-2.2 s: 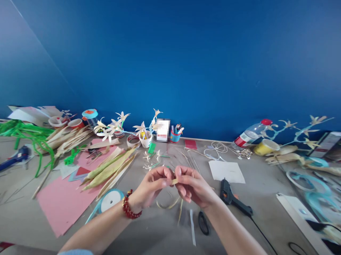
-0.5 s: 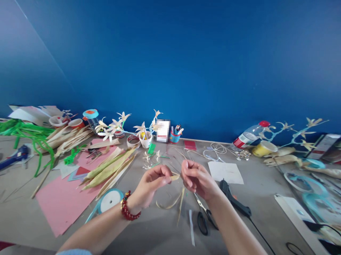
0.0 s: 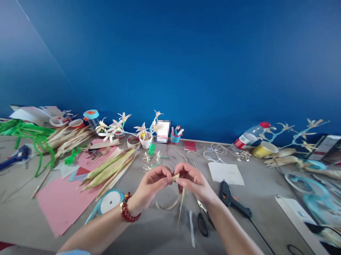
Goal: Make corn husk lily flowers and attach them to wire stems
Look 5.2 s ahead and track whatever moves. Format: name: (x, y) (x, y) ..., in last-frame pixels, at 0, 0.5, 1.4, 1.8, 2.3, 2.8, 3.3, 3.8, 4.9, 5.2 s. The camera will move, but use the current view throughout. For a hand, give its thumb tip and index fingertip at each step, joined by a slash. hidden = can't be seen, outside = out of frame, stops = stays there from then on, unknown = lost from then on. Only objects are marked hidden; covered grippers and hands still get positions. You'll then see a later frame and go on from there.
left hand: (171, 178)/(170, 181) (172, 178)/(172, 179) (153, 166)/(155, 166) (164, 166)/(165, 169) (167, 160)/(168, 163) (170, 189)/(171, 190) (162, 215)/(177, 207) (120, 210)/(127, 204) (133, 224)/(138, 221) (143, 237)/(152, 226)
right hand: (177, 178)/(177, 177) (177, 177)/(178, 178) (201, 162)/(204, 166) (204, 165)/(206, 170) (216, 165)/(216, 170) (177, 190)/(177, 184) (214, 176)/(216, 190) (224, 178)/(222, 178) (169, 193)/(161, 185) (163, 189)/(157, 185)

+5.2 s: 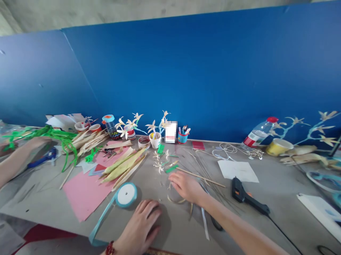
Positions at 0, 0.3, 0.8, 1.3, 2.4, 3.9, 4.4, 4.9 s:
wooden stick: (201, 178) (205, 179) (199, 168) (206, 170) stops
short green strip: (172, 169) (174, 179) stops
curved corn husk scrap: (177, 203) (177, 203) (177, 203) (177, 203) (177, 203) (180, 191) (161, 199) hidden
wide dried corn husk: hidden hidden hidden hidden hidden (157, 174) (135, 166) (159, 175)
left hand: (156, 225)/(164, 215) (155, 223)/(163, 214) (155, 221)/(162, 214) (133, 206)/(137, 199) (115, 185)/(113, 184) (142, 195)/(143, 197) (123, 183)/(123, 183) (153, 195)/(153, 190)
right hand: (173, 182)/(167, 180) (177, 176)/(173, 177) (190, 176)/(187, 175) (190, 197)/(186, 194) (207, 205)/(204, 206) (189, 196)/(189, 199) (168, 209)/(168, 213) (167, 198)/(166, 191)

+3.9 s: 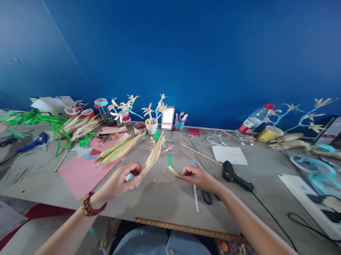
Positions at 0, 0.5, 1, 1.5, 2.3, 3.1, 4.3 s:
curved corn husk scrap: (175, 173) (156, 179) hidden hidden hidden hidden hidden
wide dried corn husk: (153, 157) (132, 149) (155, 157) (170, 164) (169, 175) (169, 176) (149, 170)
left hand: (139, 175)/(139, 177) (119, 165)/(119, 165) (149, 175)/(149, 171) (163, 177)/(159, 175) (165, 169)/(168, 170) (164, 170)/(167, 171) (158, 178)/(155, 184)
right hand: (183, 177)/(184, 179) (163, 188)/(163, 191) (163, 177)/(162, 172) (177, 175)/(178, 176) (175, 179)/(175, 172) (180, 176)/(177, 169) (237, 159)/(240, 159)

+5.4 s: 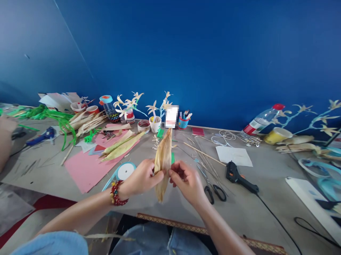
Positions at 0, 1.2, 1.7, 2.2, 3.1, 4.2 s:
wooden stick: (205, 154) (205, 154) (205, 154) (205, 154) (201, 148) (173, 168)
wide dried corn husk: (163, 163) (131, 157) (128, 152) stops
long corn husk strip: hidden hidden (204, 177) (191, 153) (190, 158) (180, 157)
left hand: (160, 173)/(157, 177) (132, 164)/(125, 170) (168, 167)/(173, 178) (175, 170)/(172, 173) (178, 165)/(177, 171) (176, 171)/(175, 174)

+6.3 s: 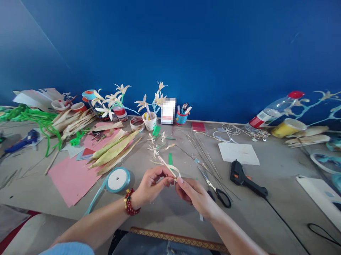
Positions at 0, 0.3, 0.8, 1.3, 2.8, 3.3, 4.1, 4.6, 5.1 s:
wooden stick: (172, 174) (178, 176) (196, 178) (172, 174) (229, 142) (207, 153) stops
long corn husk strip: (174, 169) (177, 181) (186, 181) (180, 171) (193, 170) (206, 175) (176, 169) (172, 176) (171, 180)
left hand: (172, 178)/(172, 180) (171, 178)/(171, 180) (168, 170)/(167, 174) (172, 179)/(172, 182) (164, 168)/(164, 170) (170, 172)/(170, 175) (175, 182)/(173, 183) (172, 184)/(169, 183) (171, 186)/(167, 186)
right hand: (178, 177)/(184, 198) (184, 179)/(191, 201) (200, 181)/(207, 207) (178, 181)/(184, 199) (223, 153)/(225, 143) (185, 176)/(184, 171) (177, 180)/(179, 183) (220, 201)/(223, 200) (221, 196)/(229, 203)

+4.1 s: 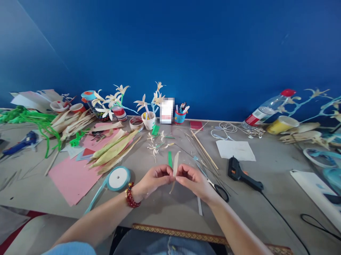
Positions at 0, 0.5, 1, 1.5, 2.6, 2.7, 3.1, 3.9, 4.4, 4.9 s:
long corn husk strip: (175, 166) (172, 172) (171, 176) (173, 181) (170, 182) (169, 182) (171, 185) (171, 191) (171, 193) (169, 175)
black-handled scissors: (214, 186) (213, 186) (215, 184) (221, 189) (238, 180) (240, 179) (211, 220) (195, 207) (193, 204) (197, 206)
left hand: (174, 178)/(172, 179) (172, 180)/(168, 180) (171, 182)/(167, 183) (173, 189)/(171, 186) (170, 183)/(166, 183) (169, 183)/(167, 182) (170, 184)/(171, 185) (169, 193)/(173, 196) (170, 194)/(173, 197) (170, 180)/(168, 181)
right hand: (176, 177)/(179, 179) (218, 196)/(221, 195) (219, 192)/(227, 198) (225, 196)/(231, 204) unknown

